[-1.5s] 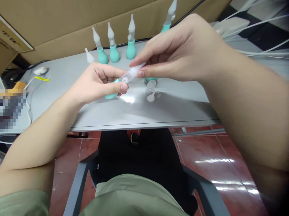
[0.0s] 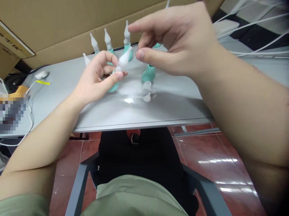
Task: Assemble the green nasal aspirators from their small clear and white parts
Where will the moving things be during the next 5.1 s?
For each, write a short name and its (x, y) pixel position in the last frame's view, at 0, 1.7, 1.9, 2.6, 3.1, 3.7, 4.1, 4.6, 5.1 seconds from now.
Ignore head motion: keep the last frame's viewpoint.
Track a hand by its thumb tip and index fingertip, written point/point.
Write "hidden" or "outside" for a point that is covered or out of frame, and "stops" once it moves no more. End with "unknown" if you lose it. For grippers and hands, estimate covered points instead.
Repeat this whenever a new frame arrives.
green nasal aspirator with white tip: (119, 71) (120, 62) (120, 62) (120, 62) (120, 62) (120, 62) (121, 62) (113, 62) (113, 49)
green nasal aspirator with white tip: (87, 61) (87, 61) (87, 61) (97, 61) (96, 58) (94, 52) stops
green rubber bulb: (149, 74) (149, 74) (149, 74) (149, 74) (144, 73) (140, 72) stops
left hand: (130, 71)/(118, 68) (143, 63)/(132, 24) unknown
right hand: (134, 54)/(121, 38) (141, 68)/(136, 66) (139, 69)/(136, 65) (136, 73)/(139, 69) (141, 74)/(140, 65) (138, 76)/(133, 68) (137, 76)/(133, 69) (136, 76)/(132, 63) (136, 78)/(135, 69)

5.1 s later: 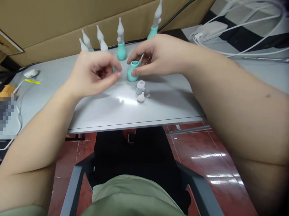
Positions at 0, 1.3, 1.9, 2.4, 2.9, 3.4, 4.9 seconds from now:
small white nozzle tip: (141, 98) (141, 98) (135, 97) (131, 64) (129, 61) (127, 59) (128, 64)
tiny translucent valve: (149, 95) (149, 95) (148, 96) (138, 61) (132, 57) (130, 55) (131, 60)
left hand: (123, 76)/(116, 69) (133, 97)/(142, 102) (129, 95)/(139, 99) (135, 68)/(135, 66) (130, 66)/(133, 67) (122, 64)/(130, 66) (129, 67)/(133, 68)
right hand: (129, 77)/(128, 68) (146, 87)/(146, 82) (154, 92)/(149, 95) (136, 61)/(136, 59) (125, 60)/(130, 55) (119, 62)/(129, 51) (126, 71)/(132, 57)

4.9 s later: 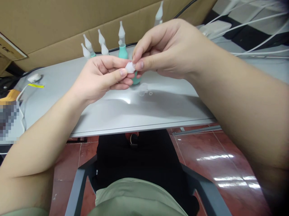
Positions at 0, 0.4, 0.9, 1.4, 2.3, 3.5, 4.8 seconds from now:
small white nozzle tip: (130, 68) (131, 72) (129, 67) (130, 64) (131, 74) (129, 77) hidden
tiny translucent valve: (134, 65) (135, 70) (132, 63) (131, 60) (133, 72) hidden hidden
left hand: (131, 71)/(136, 71) (138, 73)/(136, 73) (127, 70)/(135, 68) (125, 69)/(135, 69) (136, 75)/(135, 76) (142, 84)/(133, 77) (133, 91)/(147, 92)
right hand: (129, 76)/(135, 62) (131, 82)/(137, 67) (127, 70)/(134, 62) (129, 60)/(133, 62) (128, 80)/(135, 69) (132, 72)/(142, 68) (147, 92)/(151, 93)

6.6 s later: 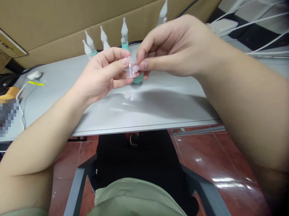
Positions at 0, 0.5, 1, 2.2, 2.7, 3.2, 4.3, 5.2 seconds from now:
left hand: (131, 55)/(130, 59) (137, 71)/(130, 58) (138, 70)/(137, 61) (141, 66)/(136, 68) (142, 66)/(137, 67) (140, 67)/(135, 69) (142, 66)/(135, 69) (140, 69)/(137, 69)
right hand: (132, 72)/(139, 68) (129, 75)/(138, 65) (125, 83)/(140, 62) (130, 73)/(137, 68) (130, 74)/(137, 72) (130, 70)/(137, 67) (129, 75)/(137, 71) (131, 76)/(126, 52)

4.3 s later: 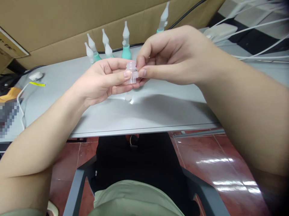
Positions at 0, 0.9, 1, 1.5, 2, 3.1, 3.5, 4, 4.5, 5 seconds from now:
green rubber bulb: (139, 80) (139, 80) (139, 80) (139, 80) (139, 80) (139, 80) (139, 80) (139, 80) (139, 78) (135, 72)
clear plastic tube with side port: (131, 73) (135, 73) (135, 71) (134, 69) (133, 68) (134, 69) (134, 71) (141, 55) (134, 68) (139, 51)
left hand: (143, 70)/(137, 72) (142, 72)/(139, 73) (138, 71)/(138, 71) (138, 72)/(134, 71) (134, 73)/(127, 74) (147, 72)/(134, 75) (138, 78)/(132, 74) (141, 57)/(130, 67) (133, 56)/(125, 64) (134, 59)/(125, 67)
right hand: (131, 78)/(138, 75) (133, 79)/(128, 56) (133, 76)/(129, 63) (133, 73)/(135, 68) (132, 71)/(134, 70) (131, 71)/(134, 70) (131, 74)/(132, 71) (139, 60)/(136, 52) (134, 74)/(133, 69) (133, 64)/(142, 50)

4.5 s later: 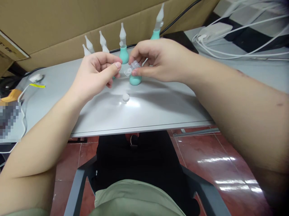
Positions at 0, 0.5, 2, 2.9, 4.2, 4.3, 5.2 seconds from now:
green rubber bulb: (135, 78) (130, 72) (124, 74) (120, 69) (114, 72) (115, 73) (115, 77)
clear plastic tube with side port: (131, 68) (134, 52) (137, 53) (135, 57) (129, 60) (130, 62) (128, 68)
left hand: (128, 56)/(121, 65) (129, 60)/(121, 67) (123, 77)/(127, 75) (122, 67)/(125, 71) (120, 64)/(123, 72) (120, 64)/(122, 73) (125, 67)/(121, 78)
right hand: (131, 74)/(129, 69) (128, 64)/(136, 51) (135, 61)/(132, 43) (126, 47)/(137, 49) (131, 60)/(122, 59) (129, 61)/(121, 59) (126, 67)/(121, 72)

